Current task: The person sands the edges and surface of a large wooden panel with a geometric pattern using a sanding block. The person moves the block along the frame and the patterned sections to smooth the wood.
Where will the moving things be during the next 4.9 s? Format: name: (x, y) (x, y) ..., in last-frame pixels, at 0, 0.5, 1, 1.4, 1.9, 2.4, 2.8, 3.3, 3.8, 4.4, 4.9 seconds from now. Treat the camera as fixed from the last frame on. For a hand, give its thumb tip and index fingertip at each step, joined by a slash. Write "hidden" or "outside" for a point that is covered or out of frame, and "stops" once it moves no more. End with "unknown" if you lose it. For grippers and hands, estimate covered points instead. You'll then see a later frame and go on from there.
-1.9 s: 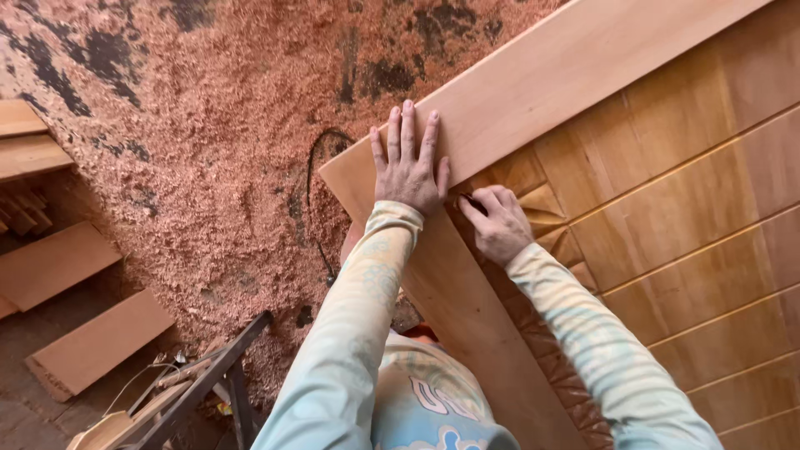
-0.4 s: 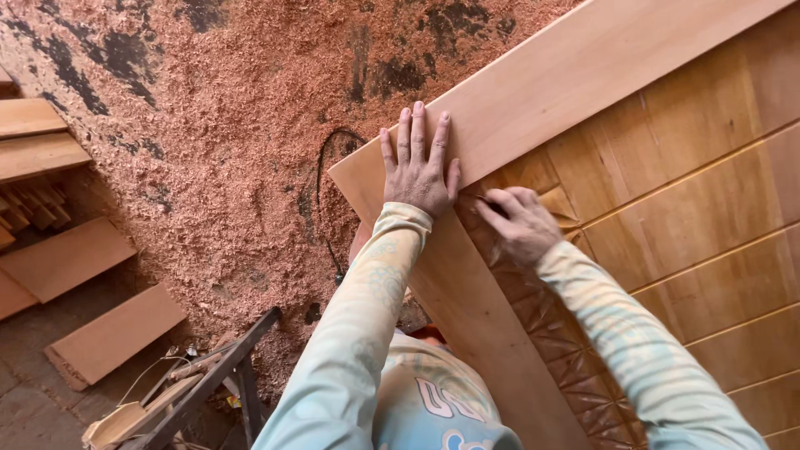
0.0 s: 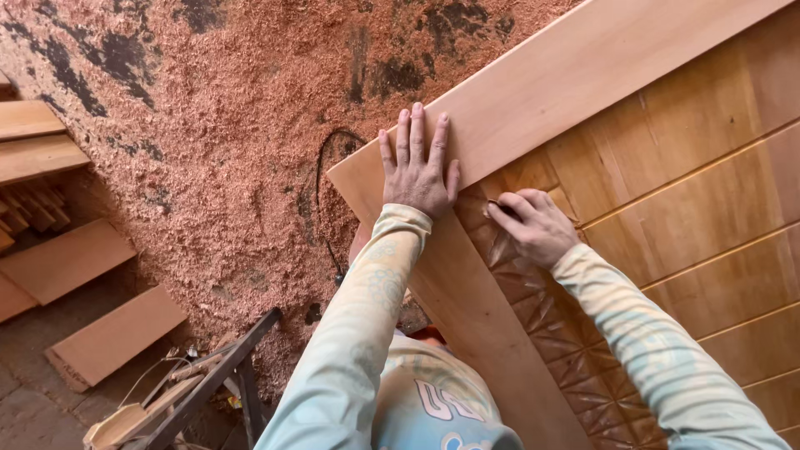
small folded piece of reddish sandpaper: (499, 206) (486, 201) (502, 206) (511, 213) (531, 216) (524, 209) (515, 213) (496, 223) (493, 227) (500, 212) (479, 213)
left hand: (456, 164)/(441, 115) (457, 163)/(442, 114) (455, 164)/(441, 114) (457, 164)/(442, 114) (455, 164)/(442, 113) (454, 159)/(440, 108) (450, 155)/(438, 104) (449, 154)/(439, 103) stops
right hand: (503, 224)/(484, 204) (500, 223)/(483, 203) (511, 225)/(492, 207) (517, 226)/(498, 209) (536, 231)/(533, 211) (529, 217)/(523, 204) (513, 216)/(513, 206) (493, 224)/(498, 207) (500, 227)/(498, 217) (504, 219)/(503, 207) (484, 214)/(490, 208)

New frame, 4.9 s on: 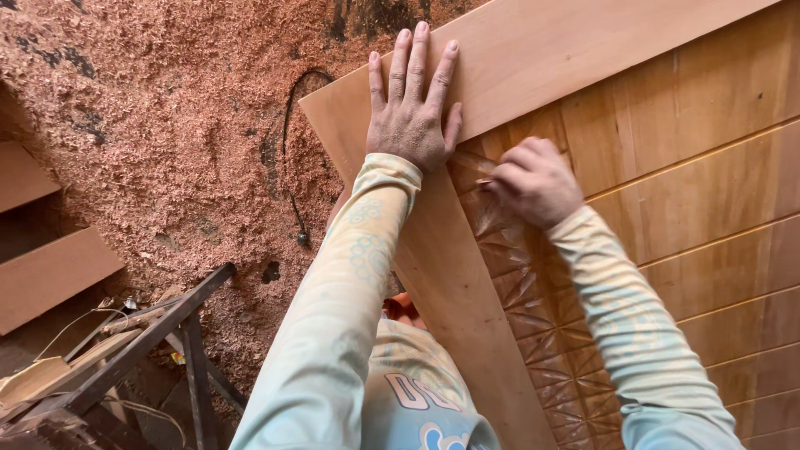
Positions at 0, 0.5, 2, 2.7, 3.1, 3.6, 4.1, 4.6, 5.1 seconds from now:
small folded piece of reddish sandpaper: (485, 183) (488, 181) (489, 180) (489, 177) (463, 189) (488, 181) (466, 194) (479, 183) (455, 175)
right hand: (490, 183)/(498, 177) (490, 183)/(494, 173) (497, 181)/(502, 173) (498, 182)/(504, 175) (484, 189)/(490, 183) (498, 184)/(498, 177) (484, 190)/(488, 181) (475, 187)/(489, 180) (456, 180)/(471, 191)

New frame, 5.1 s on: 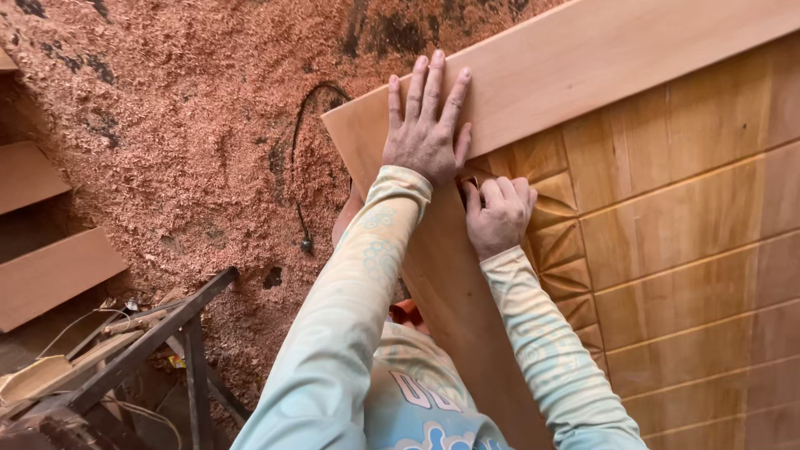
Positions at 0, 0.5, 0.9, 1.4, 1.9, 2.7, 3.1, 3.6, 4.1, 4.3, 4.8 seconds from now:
small folded piece of reddish sandpaper: (468, 183) (474, 187) (470, 177) (488, 184) (474, 174) (473, 174) (495, 187) (477, 179) (548, 182) (560, 207) (519, 214)
left hand: (467, 128)/(463, 69) (468, 124)/(463, 66) (466, 125)/(461, 67) (466, 121)/(462, 62) (466, 123)/(462, 64) (464, 122)/(458, 63) (463, 119)/(457, 60) (465, 121)/(459, 62) (450, 119)/(439, 65) (446, 115)/(433, 61) (472, 178)/(496, 142)
right hand: (468, 188)/(482, 199) (469, 186)/(480, 193) (468, 185)/(480, 192) (480, 185)/(493, 184) (477, 183)/(492, 187) (475, 184)/(489, 186) (484, 188)/(497, 187) (477, 186)/(491, 189) (540, 184)/(543, 204) (560, 206)/(550, 228) (521, 216)/(515, 227)

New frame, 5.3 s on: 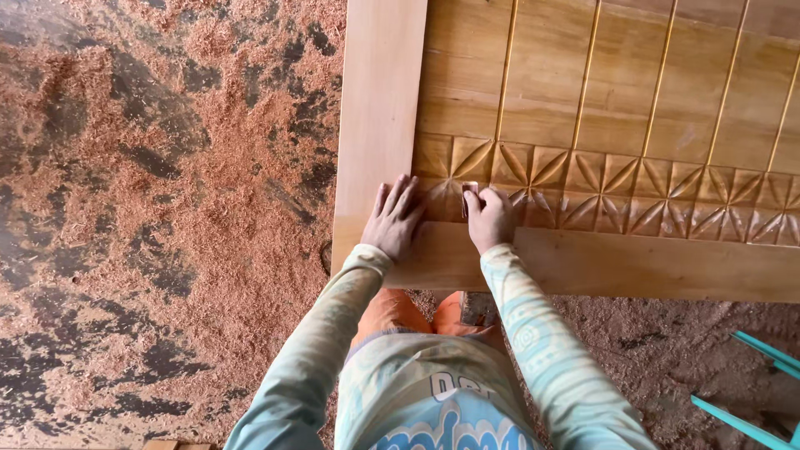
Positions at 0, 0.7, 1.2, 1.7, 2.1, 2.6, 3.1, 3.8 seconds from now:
small folded piece of reddish sandpaper: (470, 193) (466, 191) (477, 164) (444, 287) (444, 303) (486, 235) (493, 190) (512, 161)
left hand: (426, 222)/(425, 195) (425, 204)/(425, 177) (427, 210)/(425, 181) (394, 279)/(376, 248) (392, 294)/(371, 259) (406, 298)/(392, 254) (374, 292)/(373, 237) (321, 256)/(350, 203)
right hand: (467, 192)/(478, 202) (463, 185)/(467, 191) (475, 165)/(476, 165) (448, 292)/(447, 297) (452, 314)/(451, 317) (506, 275)/(492, 273) (506, 222)/(491, 227) (434, 258)/(433, 263)

